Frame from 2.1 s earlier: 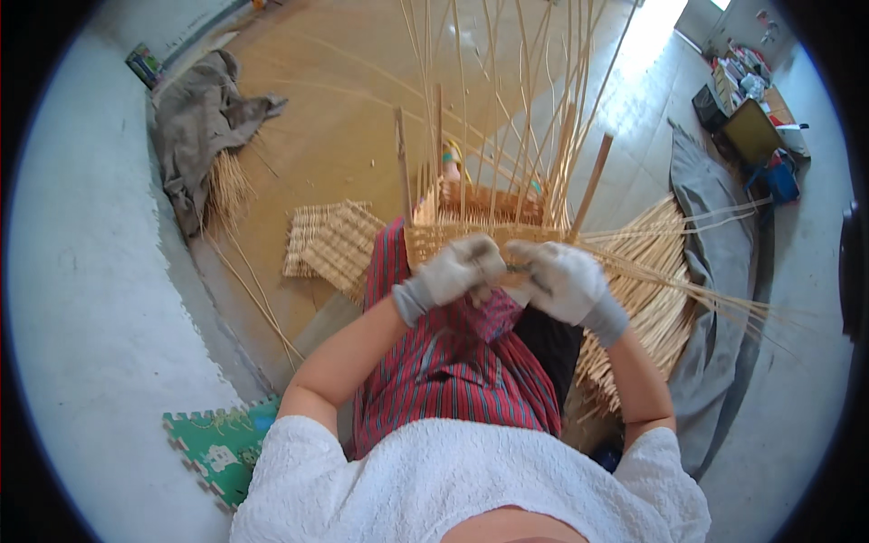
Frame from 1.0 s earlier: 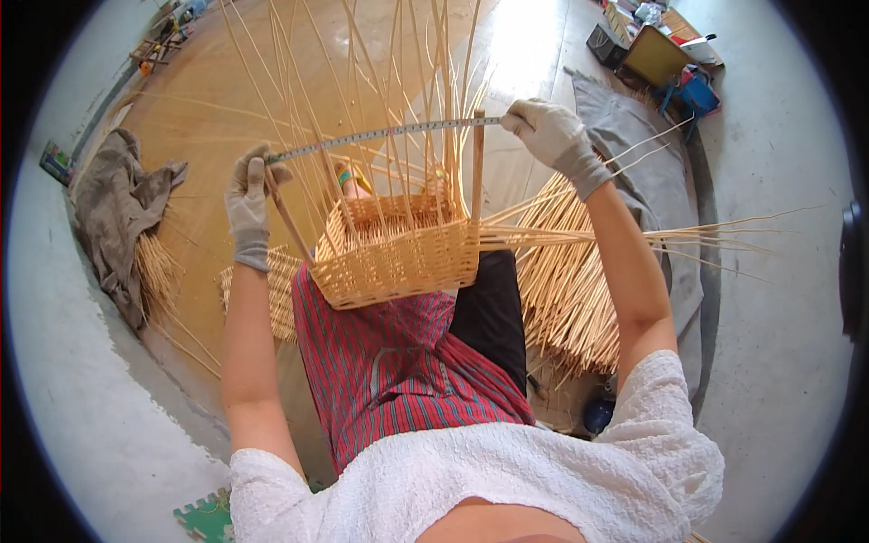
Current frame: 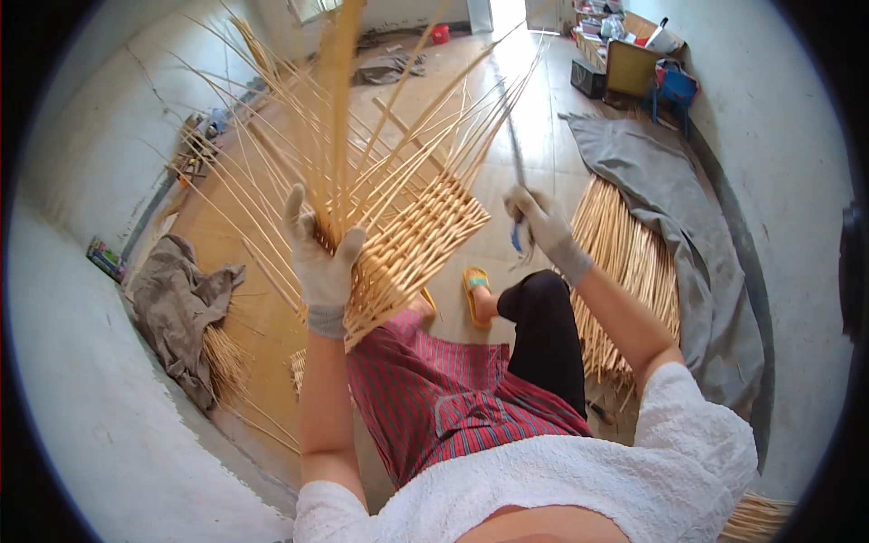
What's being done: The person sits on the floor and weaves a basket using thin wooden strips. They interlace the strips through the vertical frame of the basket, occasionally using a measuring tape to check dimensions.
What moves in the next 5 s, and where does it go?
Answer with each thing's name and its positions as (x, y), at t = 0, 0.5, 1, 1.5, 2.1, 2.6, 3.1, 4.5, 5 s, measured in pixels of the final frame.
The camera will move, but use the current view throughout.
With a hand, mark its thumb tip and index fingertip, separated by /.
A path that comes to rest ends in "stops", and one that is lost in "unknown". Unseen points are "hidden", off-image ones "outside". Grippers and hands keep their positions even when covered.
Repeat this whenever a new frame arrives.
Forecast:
woven wicker basket: (405, 251) (455, 230) (492, 270) (491, 272) (455, 307) (452, 315) (457, 306) (454, 305) (446, 302)
small tape measure: (520, 217) (457, 118) (527, 206) (478, 196) (462, 233) (499, 326) (560, 405) stops
left hand: (359, 232)/(299, 189) (350, 206)/(354, 194) (423, 217)/(430, 226) (411, 224)/(424, 229) (345, 261)/(376, 262) (355, 309)/(372, 302) (477, 311)/(453, 283) (475, 296)/(481, 290) (492, 226)/(483, 212)
right hand: (514, 193)/(512, 212) (497, 144)/(509, 149) (535, 211)/(539, 216) (542, 225)/(541, 227) (521, 266)/(520, 260) (534, 364)/(529, 365) (577, 258)/(577, 249) (518, 271)/(522, 266) (496, 280)/(511, 267)

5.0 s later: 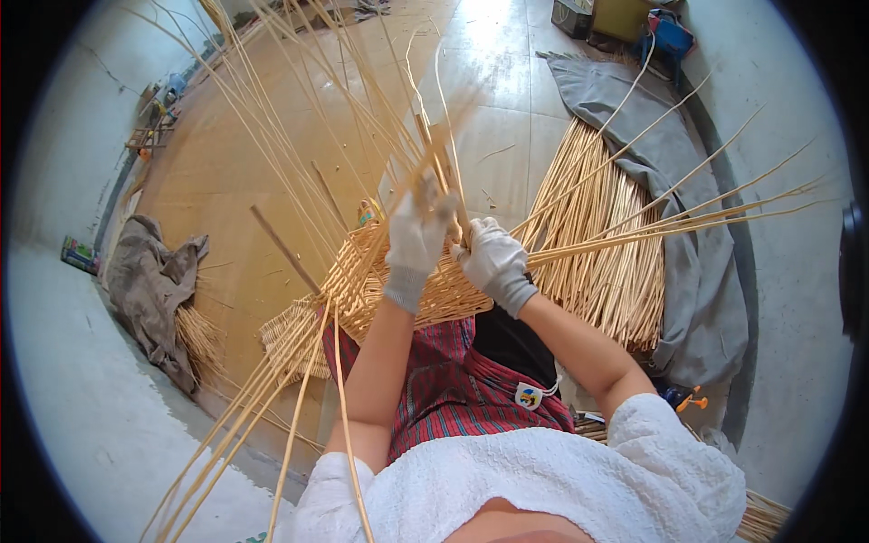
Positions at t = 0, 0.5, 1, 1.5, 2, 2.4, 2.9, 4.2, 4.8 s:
small tape measure: (528, 396) (528, 396) hidden hidden hidden (373, 203) (357, 165) (523, 374) (523, 374)
left hand: (449, 194)/(439, 174) (503, 260)/(494, 218) (368, 346)/(364, 339) (456, 362)/(464, 356) (441, 377)/(448, 369) (269, 279)/(271, 262) (262, 211)/(270, 193) (374, 334)/(357, 310) (400, 294)/(393, 295)
right hand: (459, 249)/(476, 233) (462, 242)/(470, 223) (481, 379)/(472, 354) (500, 369)/(496, 357) (439, 399)/(407, 346) (439, 194)/(448, 194) (460, 131)/(470, 126) (428, 248)/(433, 253) (461, 260)/(466, 256)

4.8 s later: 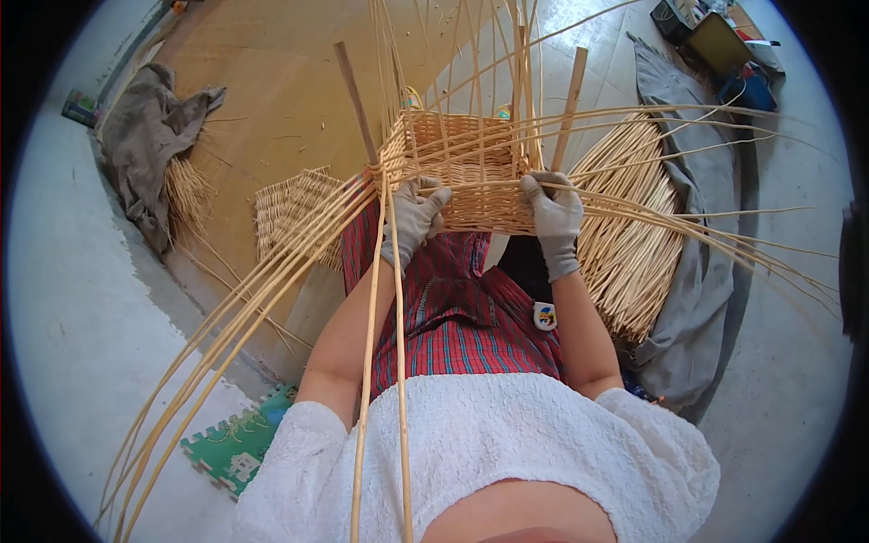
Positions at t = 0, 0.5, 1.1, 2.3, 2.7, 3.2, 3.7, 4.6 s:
left hand: (448, 190)/(437, 190) (452, 187)/(440, 187) (458, 200)/(444, 197) (430, 184)/(435, 187) (500, 186)/(497, 185) (498, 183)/(488, 185) (514, 171)/(487, 179) (340, 241)/(343, 230)
right hand: (527, 179)/(530, 177) (398, 328)/(375, 294) (475, 158)/(488, 133) (507, 140)/(518, 106) (570, 188)/(574, 178) (565, 221)/(554, 219) (508, 210)/(518, 182) (346, 312)/(319, 294)

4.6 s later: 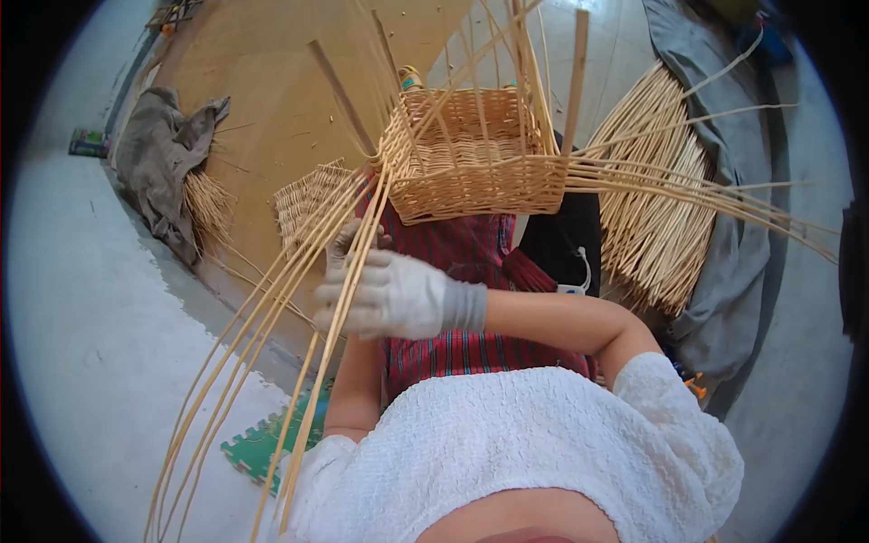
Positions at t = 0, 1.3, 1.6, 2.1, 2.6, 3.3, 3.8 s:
left hand: (352, 238)/(355, 226) (375, 215)/(370, 186) (384, 228)/(319, 171) (374, 217)/(366, 195) (433, 180)/(394, 157) (420, 166)/(397, 153) (477, 171)/(476, 168)
right hand: (359, 314)/(329, 300) (361, 310)/(363, 287) (370, 363)/(374, 337) (524, 158)/(513, 145) (521, 161)/(523, 150) (493, 115)/(495, 78) (568, 161)/(570, 150)

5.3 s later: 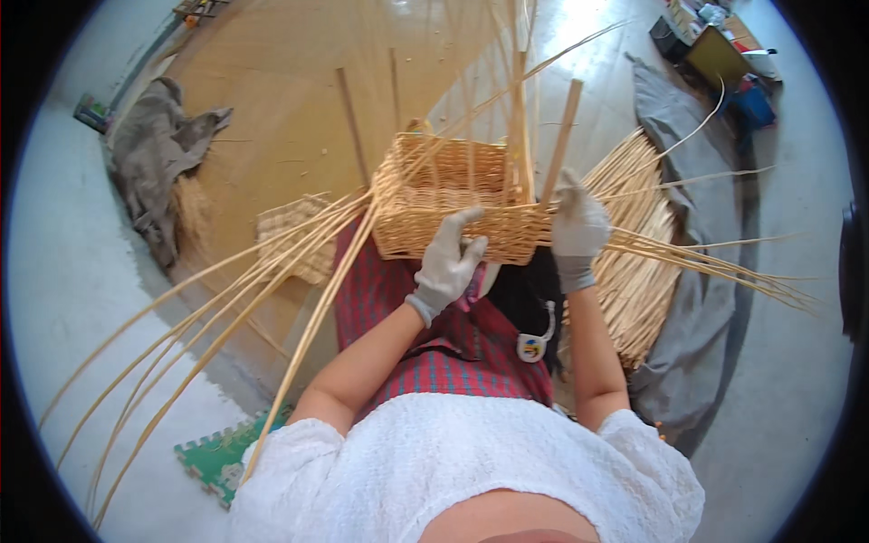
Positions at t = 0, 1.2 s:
left hand: (470, 241)/(466, 215) (389, 246)/(374, 216)
right hand: (562, 200)/(568, 179) (375, 136)/(377, 148)

